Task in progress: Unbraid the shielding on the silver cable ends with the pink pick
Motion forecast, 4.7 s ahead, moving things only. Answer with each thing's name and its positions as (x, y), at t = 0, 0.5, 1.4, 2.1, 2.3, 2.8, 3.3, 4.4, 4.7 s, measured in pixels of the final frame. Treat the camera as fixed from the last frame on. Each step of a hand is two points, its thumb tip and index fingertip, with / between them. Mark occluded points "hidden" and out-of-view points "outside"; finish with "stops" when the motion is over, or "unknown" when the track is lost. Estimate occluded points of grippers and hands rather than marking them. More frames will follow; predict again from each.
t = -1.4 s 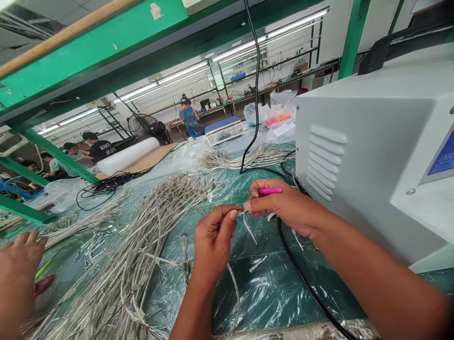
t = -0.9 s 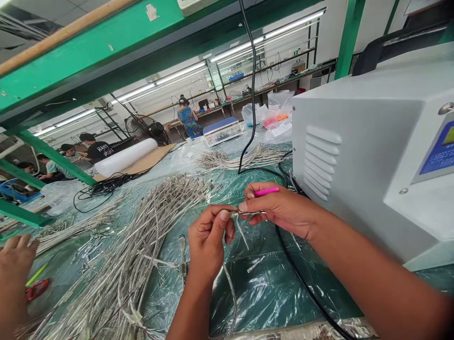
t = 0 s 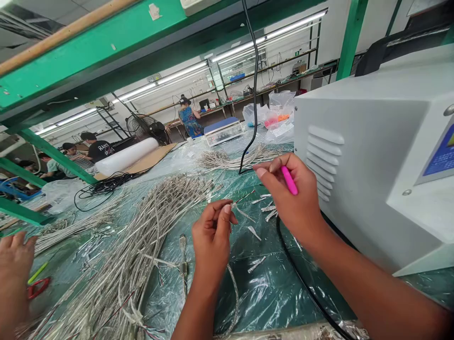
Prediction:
pink pick: (288, 179) (252, 210) (260, 202) (254, 205) (269, 193) (263, 200) (262, 200) (257, 213) (257, 212)
left hand: (231, 205)/(234, 204) (221, 205)/(224, 201) (231, 207)/(233, 201) (227, 205)/(225, 203) (228, 205)/(225, 202) (237, 209)/(239, 207) (238, 209)/(240, 209) (232, 209)/(236, 209) (231, 210)/(236, 210)
right hand: (257, 175)/(267, 177) (239, 208)/(241, 210) (239, 200)/(246, 201) (241, 205)/(245, 206) (249, 188)/(253, 190) (234, 200)/(246, 201) (237, 200)/(246, 201) (232, 205)/(231, 210) unknown

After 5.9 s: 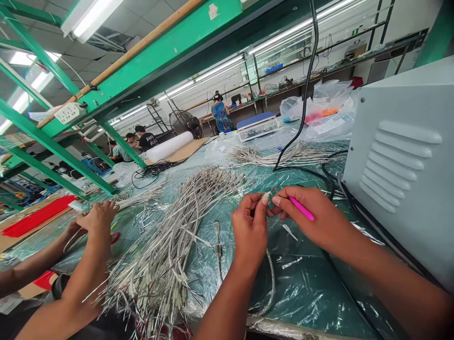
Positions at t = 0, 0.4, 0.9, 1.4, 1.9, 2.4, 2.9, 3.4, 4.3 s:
pink pick: (300, 208) (302, 206) (299, 209) (298, 210) (300, 208) (297, 209) (297, 209) (296, 209) (282, 218)
silver braided cable: (272, 279) (272, 279) (271, 279) (270, 279) (270, 279) (270, 279) (271, 279) (271, 279) (269, 266)
left hand: (267, 197)/(271, 200) (264, 196)/(267, 199) (260, 194)/(263, 199) (258, 194)/(261, 200) (258, 194)/(260, 199) (257, 194)/(260, 198) (258, 194)/(260, 198) (259, 194)/(261, 198) (253, 194)/(254, 210)
right hand: (273, 201)/(277, 213) (273, 203)/(278, 210) (274, 206)/(276, 212) (272, 205)/(274, 216) (271, 205)/(279, 213) (273, 205)/(274, 214) (272, 206)/(276, 214) (273, 208)/(277, 215) (285, 218)/(280, 219)

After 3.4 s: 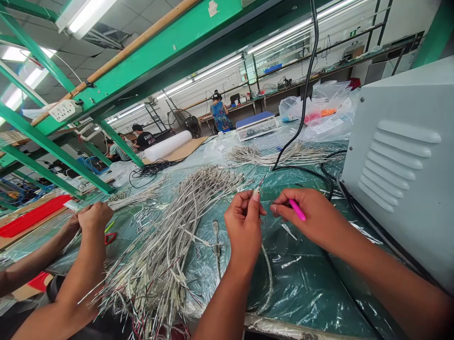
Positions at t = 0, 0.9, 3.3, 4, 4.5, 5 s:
pink pick: (296, 209) (281, 218) (273, 218) (284, 207) (294, 196) (291, 205)
silver braided cable: (270, 279) (268, 266) (253, 170) hidden hidden hidden
left hand: (258, 193)/(260, 198) (253, 194)/(253, 209) (260, 172)/(257, 168) unknown
right hand: (273, 208)/(276, 214) (284, 217)/(279, 219) (273, 220)/(276, 218) unknown

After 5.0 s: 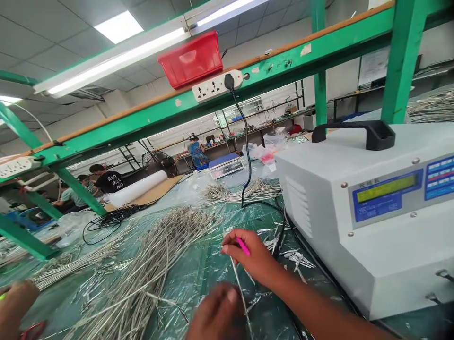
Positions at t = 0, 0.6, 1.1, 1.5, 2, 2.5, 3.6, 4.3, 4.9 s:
pink pick: (243, 246) (231, 284) (234, 284) (247, 261) (232, 278) outside outside outside outside
silver braided cable: (242, 296) (245, 317) (241, 319) (230, 324) outside outside outside stops
left hand: (224, 270)/(229, 275) (210, 236)/(211, 239) (183, 240)/(197, 235) (204, 266)/(207, 258) (224, 303)/(229, 300) (240, 321)/(249, 310) (252, 320)/(256, 310) (254, 323)/(256, 311) (254, 324)/(257, 314)
right hand: (223, 250)/(223, 248) (222, 271)/(217, 277) (219, 274)/(214, 280) (230, 248)/(215, 259) (216, 275)/(210, 270) (258, 331)/(254, 329) (262, 330)/(257, 332) (262, 329)/(256, 330) (267, 331)/(258, 331)

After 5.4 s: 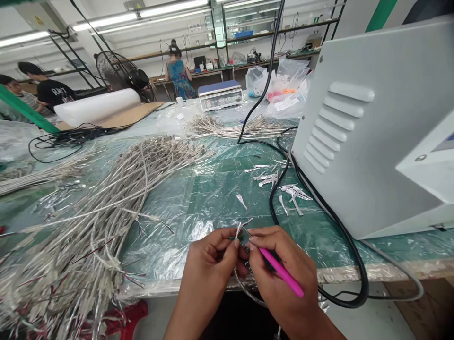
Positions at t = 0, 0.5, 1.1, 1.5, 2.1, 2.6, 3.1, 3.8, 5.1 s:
pink pick: (277, 267) (276, 273) (273, 271) (273, 270) (278, 267) (294, 266) (282, 274) (285, 256) (294, 286)
silver braided cable: (249, 294) (244, 281) (245, 282) (246, 283) (251, 293) (250, 308) (248, 302) (249, 303) (254, 294)
left hand: (245, 239)/(245, 234) (243, 234)/(241, 243) (242, 234)/(243, 244) (242, 233)/(243, 241) (248, 243)/(248, 239) (248, 243)/(245, 246) (246, 240)/(245, 246) (246, 240)/(244, 245) (252, 250)/(252, 238)
right hand: (259, 245)/(252, 246) (256, 250)/(250, 254) (253, 249)/(248, 252) (252, 249)/(248, 252) (258, 244)/(252, 246) (266, 243)/(263, 242) (260, 251)/(255, 254) (264, 236)/(259, 236) (270, 259)/(257, 257)

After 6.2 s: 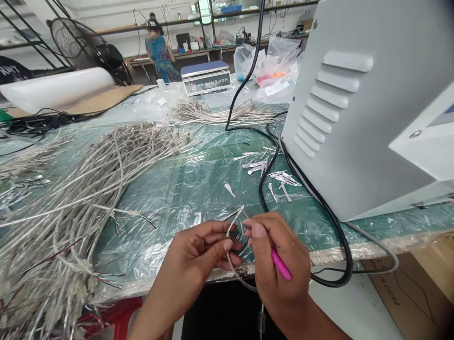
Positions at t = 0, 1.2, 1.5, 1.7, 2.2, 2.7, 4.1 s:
pink pick: (275, 257) (282, 267) (280, 263) (281, 258) (285, 273) (284, 266) (284, 274)
silver braided cable: (243, 282) (244, 283) (244, 284) (243, 288) (243, 289) (243, 290) (238, 296)
right hand: (256, 229)/(245, 230) (259, 236)/(245, 241) (257, 235)/(244, 236) (261, 231)/(249, 230) (261, 243)/(246, 250) (262, 236)/(250, 245) (262, 244)/(247, 249)

